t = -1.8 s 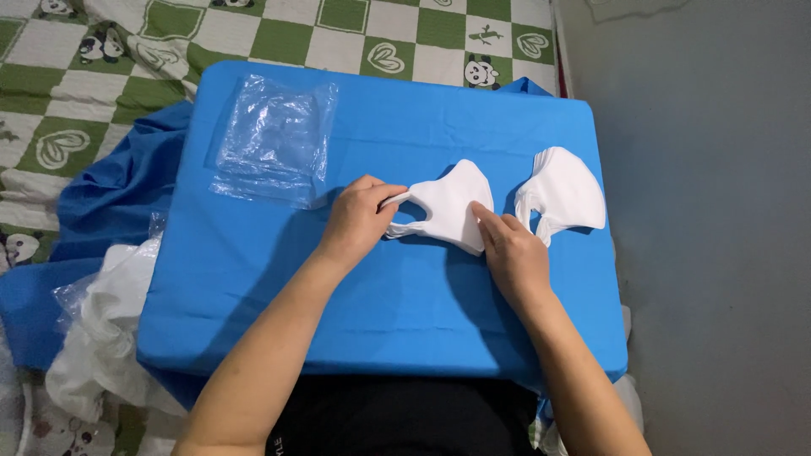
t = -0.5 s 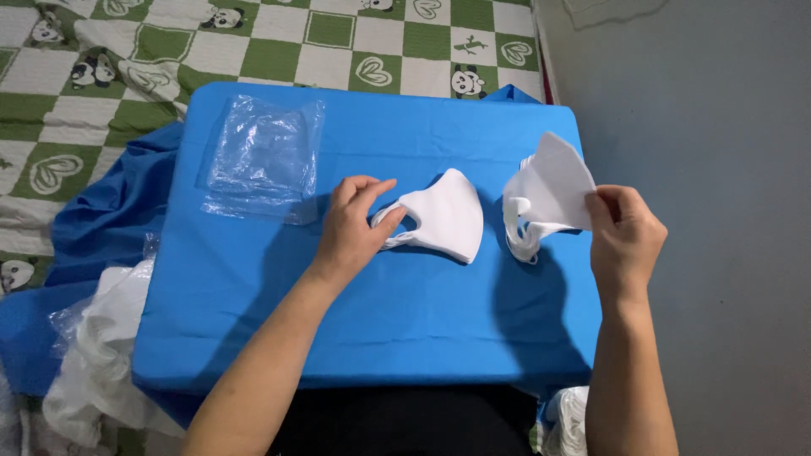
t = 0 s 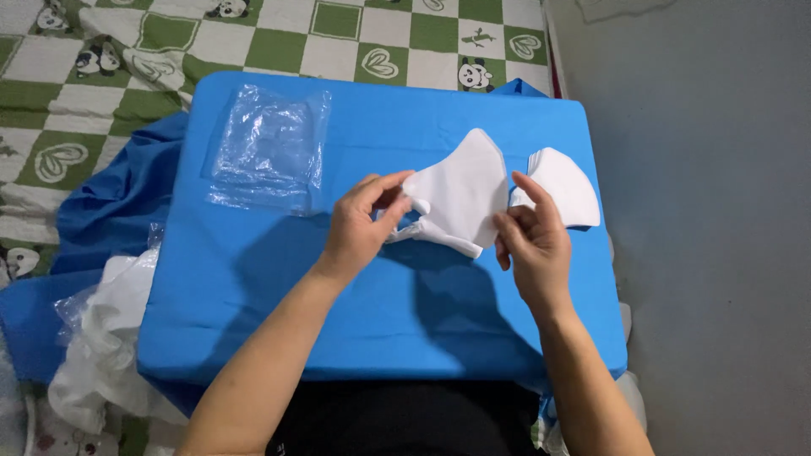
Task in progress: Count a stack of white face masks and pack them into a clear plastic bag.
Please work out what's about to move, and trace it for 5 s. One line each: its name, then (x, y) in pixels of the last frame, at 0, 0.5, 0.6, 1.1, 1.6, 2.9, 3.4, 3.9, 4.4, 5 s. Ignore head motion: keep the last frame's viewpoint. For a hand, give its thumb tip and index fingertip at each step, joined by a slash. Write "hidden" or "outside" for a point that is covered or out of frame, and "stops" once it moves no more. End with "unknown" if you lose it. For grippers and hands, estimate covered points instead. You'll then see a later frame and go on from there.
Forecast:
white face mask: (461, 190) (451, 207) (451, 208) (451, 207) (451, 208) hidden hidden hidden hidden hidden
white face mask: (566, 189) (566, 189) (566, 189) (566, 189) (554, 188) (461, 191) (451, 204) (449, 208) stops
left hand: (413, 207)/(409, 170) (395, 203)/(402, 184) (395, 208)/(401, 187) (393, 212)/(400, 193) (406, 211)/(397, 182) (405, 199)/(398, 159) (394, 203)/(398, 180) (390, 208)/(402, 193) (400, 212)/(401, 186) (407, 205)/(396, 178)
right hand: (504, 218)/(518, 180) (487, 224)/(484, 198) (485, 226)/(480, 199) (483, 228)/(473, 208) (569, 209)/(589, 182) (501, 219)/(516, 185) (487, 224)/(493, 192) (481, 229)/(470, 208) (523, 214)/(520, 190) (566, 207)/(597, 186)

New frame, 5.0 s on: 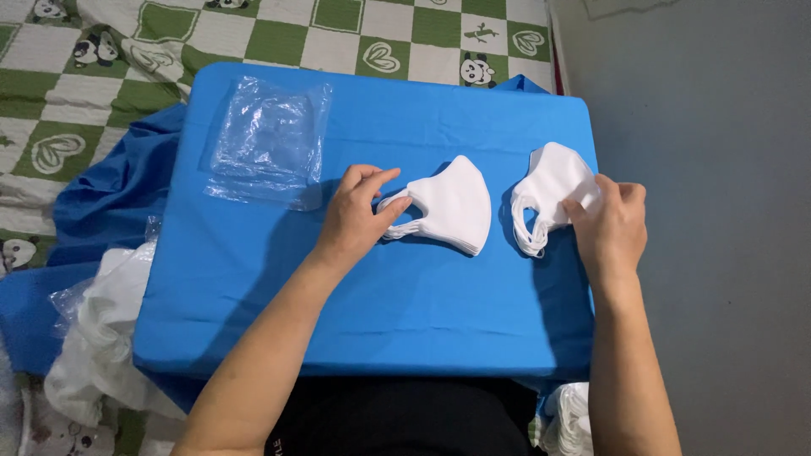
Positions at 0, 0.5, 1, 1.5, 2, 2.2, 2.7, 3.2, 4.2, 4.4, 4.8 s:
white face mask: (558, 185) (521, 177) (458, 201) (455, 204) (454, 204) (454, 204) (454, 204) (454, 204) hidden hidden hidden
white face mask: hidden hidden (560, 186) (560, 186) (560, 186) (560, 186) (557, 185) (561, 185) (471, 186) (459, 195) (455, 201)
left hand: (408, 201)/(397, 174) (425, 209)/(417, 164) (399, 194)/(401, 172) (395, 206)/(404, 186) (405, 208)/(402, 176) (407, 202)/(397, 172) (401, 200)/(395, 174) (401, 200)/(396, 175) (404, 189)/(407, 166) (396, 186)/(399, 168) (403, 204)/(406, 180)
right hand: (568, 205)/(599, 184) (560, 198)/(564, 189) (495, 219)/(503, 184) (486, 224)/(480, 198) (515, 211)/(514, 184) (566, 199)/(586, 170) (566, 205)/(599, 191) (595, 199)/(604, 186) (510, 211)/(516, 184) (500, 213)/(509, 181) (488, 218)/(484, 191)

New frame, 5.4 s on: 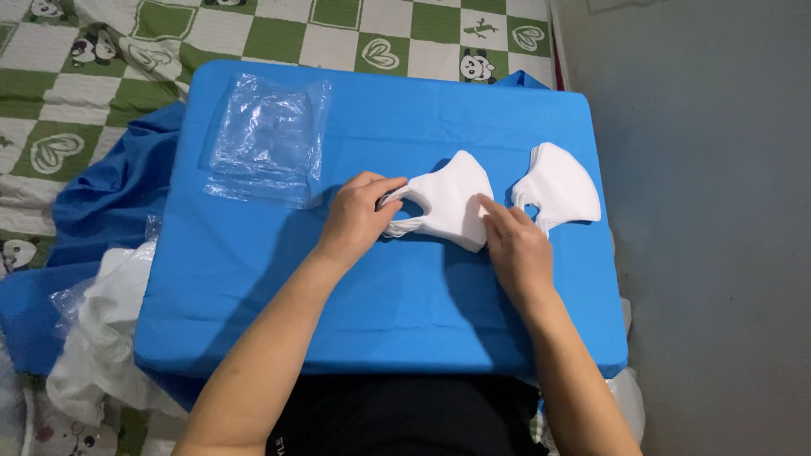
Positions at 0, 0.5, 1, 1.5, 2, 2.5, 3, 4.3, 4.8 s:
white face mask: (561, 184) (557, 183) (562, 172) (464, 183) (457, 196) (455, 198) (456, 199) hidden hidden
white face mask: hidden hidden hidden (562, 183) (562, 183) (562, 183) (557, 183) (461, 191) (458, 198)
left hand: (394, 202)/(406, 180) (407, 199)/(398, 170) (411, 195)/(407, 165) (401, 186)/(399, 151) (397, 197)/(406, 173) (392, 200)/(406, 181) (408, 205)/(400, 173) (392, 182)/(396, 163) (404, 201)/(405, 174)
right hand: (490, 218)/(482, 199) (568, 202)/(605, 180) (598, 189)/(599, 193) (500, 213)/(511, 176) (493, 216)/(499, 182) (489, 220)/(481, 197) (574, 205)/(599, 176) (501, 216)/(512, 180) (491, 217)/(488, 188)

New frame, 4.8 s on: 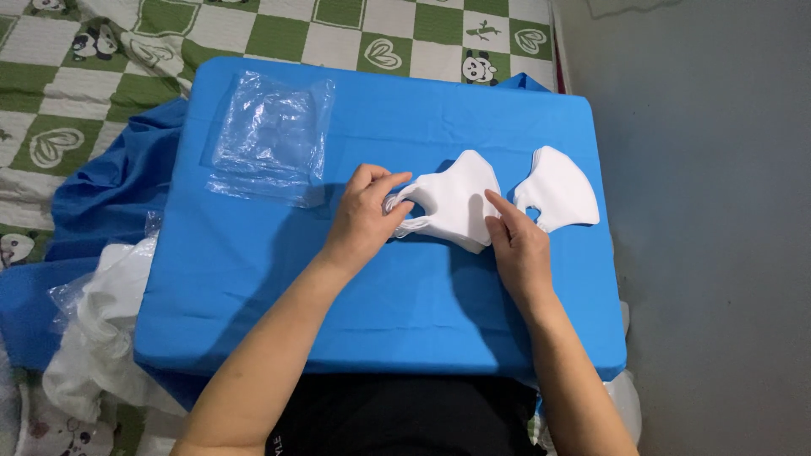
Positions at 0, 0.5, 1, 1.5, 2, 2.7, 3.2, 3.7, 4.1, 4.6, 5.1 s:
white face mask: (561, 187) (561, 187) (561, 187) (559, 186) (562, 186) (477, 182) (463, 194) stops
right hand: (493, 218)/(490, 190) (489, 225)/(481, 204) (548, 206)/(551, 180) (569, 209)/(599, 198) (593, 200)/(602, 201) (510, 213)/(523, 182) (499, 217)/(503, 189) (490, 220)/(482, 198) (531, 209)/(534, 185) (566, 209)/(601, 189) (572, 209)/(593, 195)

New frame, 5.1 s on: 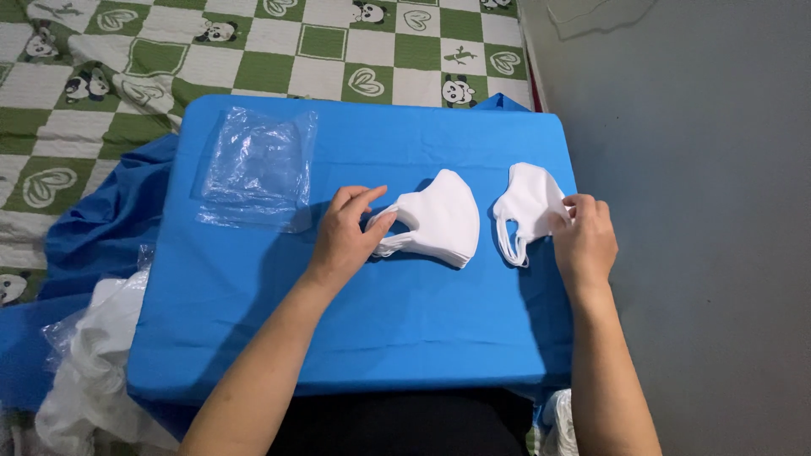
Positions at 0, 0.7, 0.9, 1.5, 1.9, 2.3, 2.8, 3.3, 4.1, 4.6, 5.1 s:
white face mask: (532, 200) (458, 192) (450, 201) (441, 213) (442, 214) (442, 214) (442, 214) (442, 214) hidden hidden hidden
white face mask: hidden (536, 196) (536, 196) (536, 196) (536, 196) (536, 196) (530, 197) (526, 193) (449, 205) (439, 210) (439, 211)
left hand: (392, 214)/(384, 188) (414, 229)/(397, 173) (387, 205)/(383, 175) (385, 218)/(393, 197) (388, 217)/(393, 194) (395, 214)/(387, 185) (394, 213)/(387, 186) (401, 213)/(397, 184) (387, 206)/(392, 188) (388, 211)/(392, 192) (385, 218)/(392, 198)
right hand: (552, 219)/(571, 204) (506, 218)/(516, 190) (490, 225)/(497, 194) (473, 234)/(464, 210) (489, 232)/(481, 209) (553, 217)/(575, 182) (545, 223)/(571, 186) (568, 199)/(570, 190) (488, 227)/(491, 198) (482, 228)/(478, 203) (477, 231)/(470, 210)

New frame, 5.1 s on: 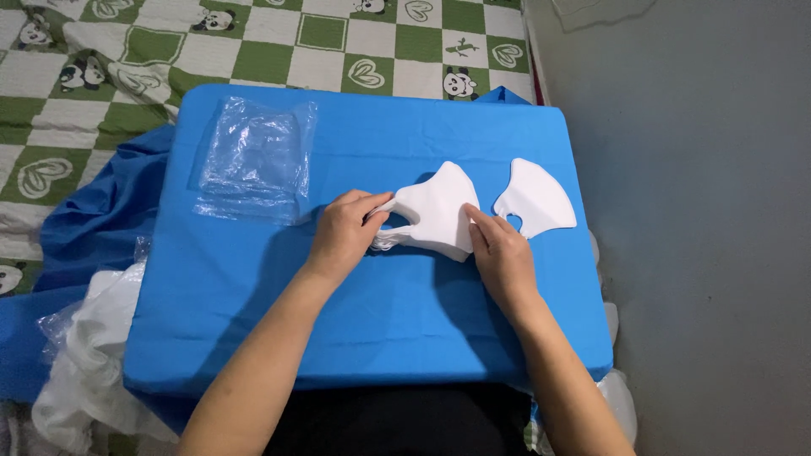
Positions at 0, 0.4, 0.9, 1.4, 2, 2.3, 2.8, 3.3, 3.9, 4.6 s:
white face mask: (539, 196) (534, 196) (534, 195) (533, 195) (493, 180) (457, 190) (445, 207) stops
left hand: (384, 214)/(392, 193) (399, 211)/(385, 180) (397, 210)/(386, 180) (396, 211)/(388, 181) (418, 229)/(398, 167) (387, 201)/(386, 172) (385, 210)/(391, 188) (381, 211)/(394, 191) (392, 210)/(387, 181) (395, 207)/(392, 181)
right hand: (477, 227)/(470, 206) (552, 215)/(574, 186) (553, 215)/(582, 187) (549, 218)/(570, 193) (539, 200)/(546, 184) (494, 211)/(504, 178) (482, 219)/(478, 195) (479, 222)/(468, 203) (553, 214)/(577, 188) (573, 199)/(577, 199)

